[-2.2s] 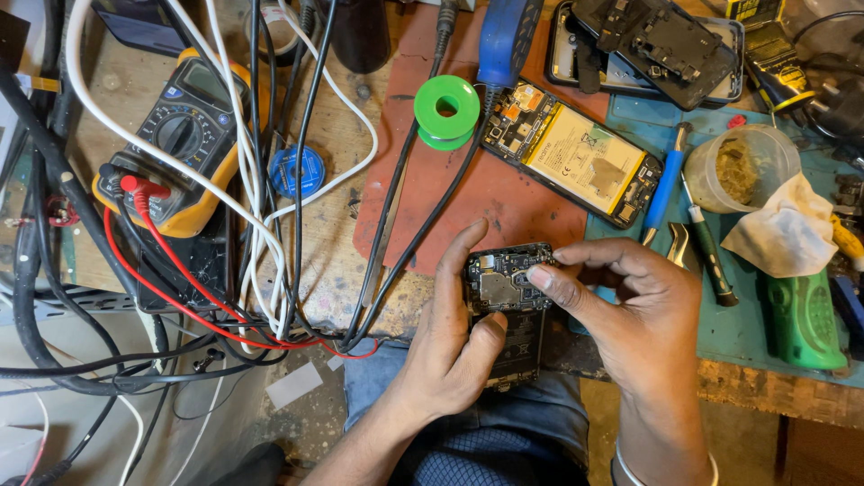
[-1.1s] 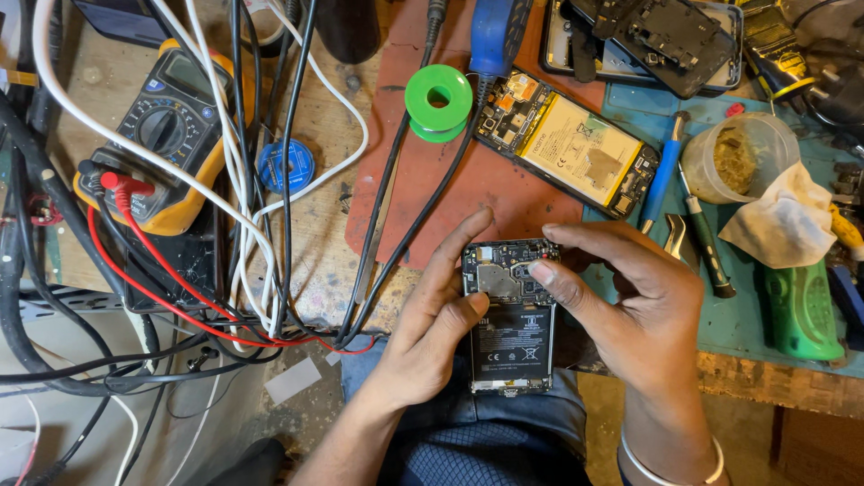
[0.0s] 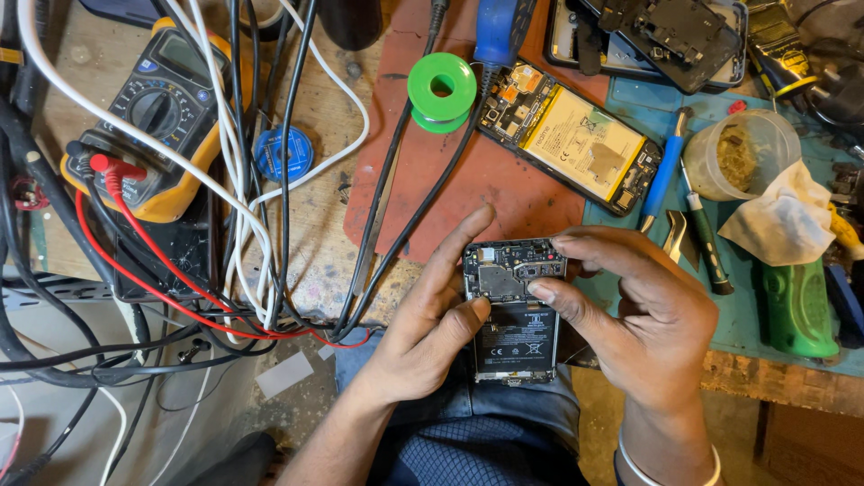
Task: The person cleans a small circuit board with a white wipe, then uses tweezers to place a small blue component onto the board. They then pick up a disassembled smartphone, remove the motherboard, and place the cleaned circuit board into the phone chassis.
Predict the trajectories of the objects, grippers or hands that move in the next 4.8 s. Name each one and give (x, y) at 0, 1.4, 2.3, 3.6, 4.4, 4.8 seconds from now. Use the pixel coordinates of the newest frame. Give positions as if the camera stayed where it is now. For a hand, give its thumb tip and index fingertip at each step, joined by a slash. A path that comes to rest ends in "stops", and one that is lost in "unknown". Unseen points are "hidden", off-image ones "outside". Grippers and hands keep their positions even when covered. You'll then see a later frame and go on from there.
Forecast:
disassembled smartphone with black battery: (514, 312) (519, 327) (509, 315) (544, 281) (542, 283) (534, 278)
left hand: (485, 310)/(485, 217) (505, 312)/(506, 277) (503, 287)/(502, 262) (531, 335)/(531, 255) (529, 332)/(519, 240) (519, 319)/(511, 234)
right hand: (541, 289)/(570, 242) (526, 307)/(541, 272) (570, 283)/(570, 262) (577, 268)/(585, 227) (543, 268)/(577, 211) (561, 269)/(570, 211)

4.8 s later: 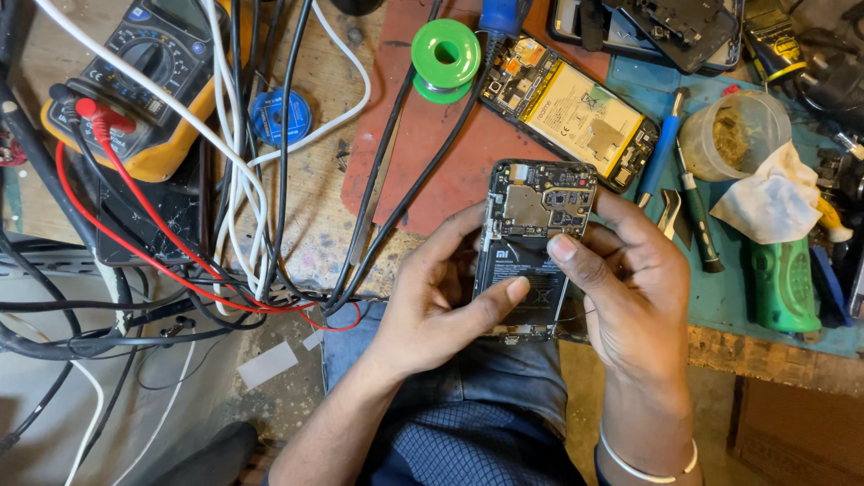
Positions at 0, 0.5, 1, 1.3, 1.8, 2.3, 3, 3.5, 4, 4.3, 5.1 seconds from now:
disassembled smartphone with black battery: (532, 252) (524, 262) (526, 265) (528, 269) (525, 288) (521, 295) (518, 308) stops
left hand: (517, 292)/(510, 208) (503, 259)/(506, 228) (511, 266)/(504, 233) (504, 272)/(505, 242) (488, 272)/(493, 253) (486, 275)/(486, 263) (507, 290)/(492, 262) (513, 289)/(499, 262) (516, 288)/(499, 261) (514, 289)/(498, 262) (506, 287)/(490, 267)
right hand: (559, 244)/(568, 187) (543, 265)/(560, 194) (531, 254)/(559, 196) (529, 255)/(559, 199) (529, 291)/(567, 242) (528, 300)/(564, 245) (589, 260)/(587, 235) (573, 266)/(586, 227) (572, 263)/(583, 228) (570, 263)/(582, 231) (561, 260)/(564, 228)

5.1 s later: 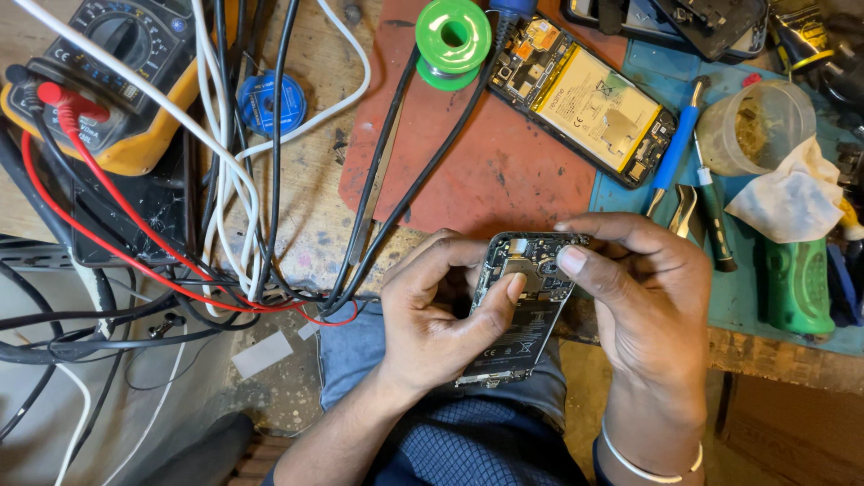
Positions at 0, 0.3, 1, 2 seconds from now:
disassembled smartphone with black battery: (522, 309) (486, 280) (494, 246) (487, 227)
left hand: (513, 286)/(497, 265) (445, 235)/(441, 220) (431, 224)/(416, 215) (416, 270)/(346, 201)
right hand: (570, 258)/(574, 224) (759, 228)/(782, 197) (510, 337)/(565, 247) (488, 295)/(529, 222)

